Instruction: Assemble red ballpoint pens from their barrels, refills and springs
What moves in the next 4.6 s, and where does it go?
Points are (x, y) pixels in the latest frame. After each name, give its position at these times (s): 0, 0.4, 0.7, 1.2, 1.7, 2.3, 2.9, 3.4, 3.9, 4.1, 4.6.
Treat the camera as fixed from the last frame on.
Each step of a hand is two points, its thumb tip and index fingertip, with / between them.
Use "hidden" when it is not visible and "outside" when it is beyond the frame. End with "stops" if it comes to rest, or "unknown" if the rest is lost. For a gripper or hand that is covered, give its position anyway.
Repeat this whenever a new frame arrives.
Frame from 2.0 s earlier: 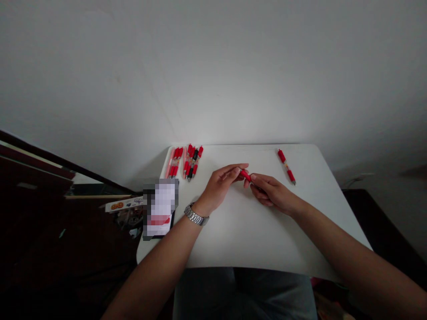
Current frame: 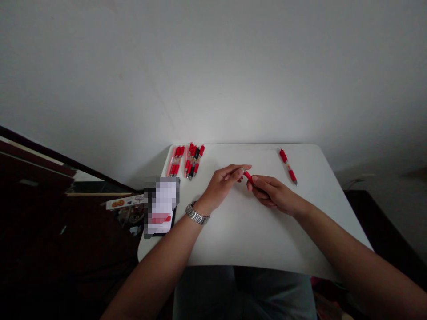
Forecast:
right hand: (253, 177)/(250, 191) (251, 177)/(251, 191) (248, 180)/(248, 187) (250, 180)/(248, 181) (250, 179)/(252, 178) stops

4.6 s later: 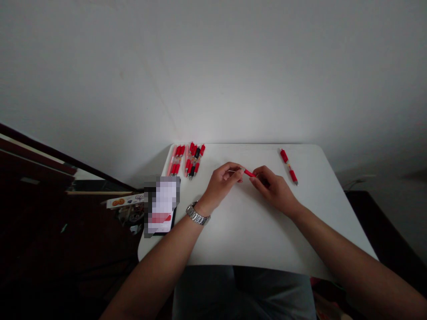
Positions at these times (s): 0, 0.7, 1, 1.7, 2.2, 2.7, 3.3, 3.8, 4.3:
silver pen tip cone: (242, 170) (241, 169) (239, 167) (230, 164) (222, 166) stops
left hand: (245, 172)/(244, 171) (242, 170)/(243, 167) (239, 167)/(241, 165) (230, 167)/(232, 164) (221, 168)/(224, 166) (222, 169)/(225, 166) (222, 170)/(223, 163) (235, 168)/(236, 164) (242, 172)/(241, 170)

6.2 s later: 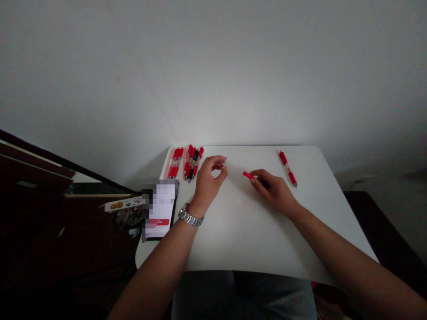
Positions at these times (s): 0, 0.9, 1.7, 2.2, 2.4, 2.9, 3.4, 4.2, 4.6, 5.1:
small metal spring: (225, 164) (219, 170) (219, 171) hidden hidden hidden (218, 171) stops
left hand: (226, 168)/(225, 160) (217, 172)/(220, 165) (219, 172)/(221, 164) (219, 173)/(219, 164) (216, 174)/(218, 165) (215, 171)/(219, 165) (215, 171)/(216, 170) stops

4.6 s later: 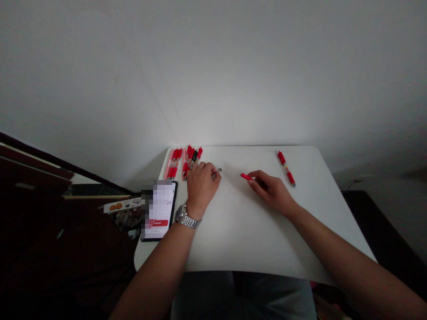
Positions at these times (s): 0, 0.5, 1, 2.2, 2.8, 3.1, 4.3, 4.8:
red rubber pen grip: (246, 176) (245, 176) (246, 176) (243, 179) (239, 175) (233, 171) (213, 161) (213, 167)
left hand: (215, 173)/(215, 174) (214, 173)/(216, 173) (217, 171)/(220, 170) (242, 182)/(241, 177) (238, 176)/(236, 172) (233, 171)/(231, 168) (216, 167)/(212, 155) (213, 170)/(216, 162)

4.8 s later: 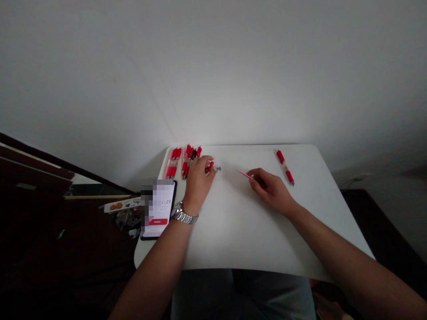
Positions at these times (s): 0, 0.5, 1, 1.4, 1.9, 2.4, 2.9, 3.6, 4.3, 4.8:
left hand: (212, 168)/(214, 160) (213, 169)/(215, 167) (213, 170)/(216, 168) (211, 169)/(214, 168) (210, 167)/(213, 167) (221, 168)/(222, 169) (236, 174)/(236, 172) stops

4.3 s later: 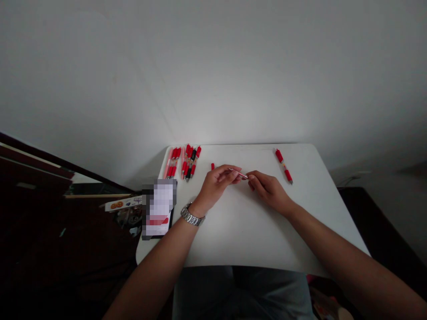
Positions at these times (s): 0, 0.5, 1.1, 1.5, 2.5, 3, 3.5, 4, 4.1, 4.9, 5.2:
clear pen barrel: (240, 173) (240, 174) (237, 171) (234, 170) (216, 161) (207, 159) (205, 164) (205, 168) stops
left hand: (237, 174)/(241, 171) (238, 172)/(239, 172) (240, 174)/(240, 172) (237, 172)/(234, 173) (218, 161)/(216, 162) (214, 160)/(213, 157) (211, 165)/(210, 162) (212, 167)/(211, 166) stops
right hand: (251, 178)/(247, 185) (246, 183)/(248, 177) (250, 178)/(244, 180) (248, 182)/(249, 179) (250, 179)/(246, 176) stops

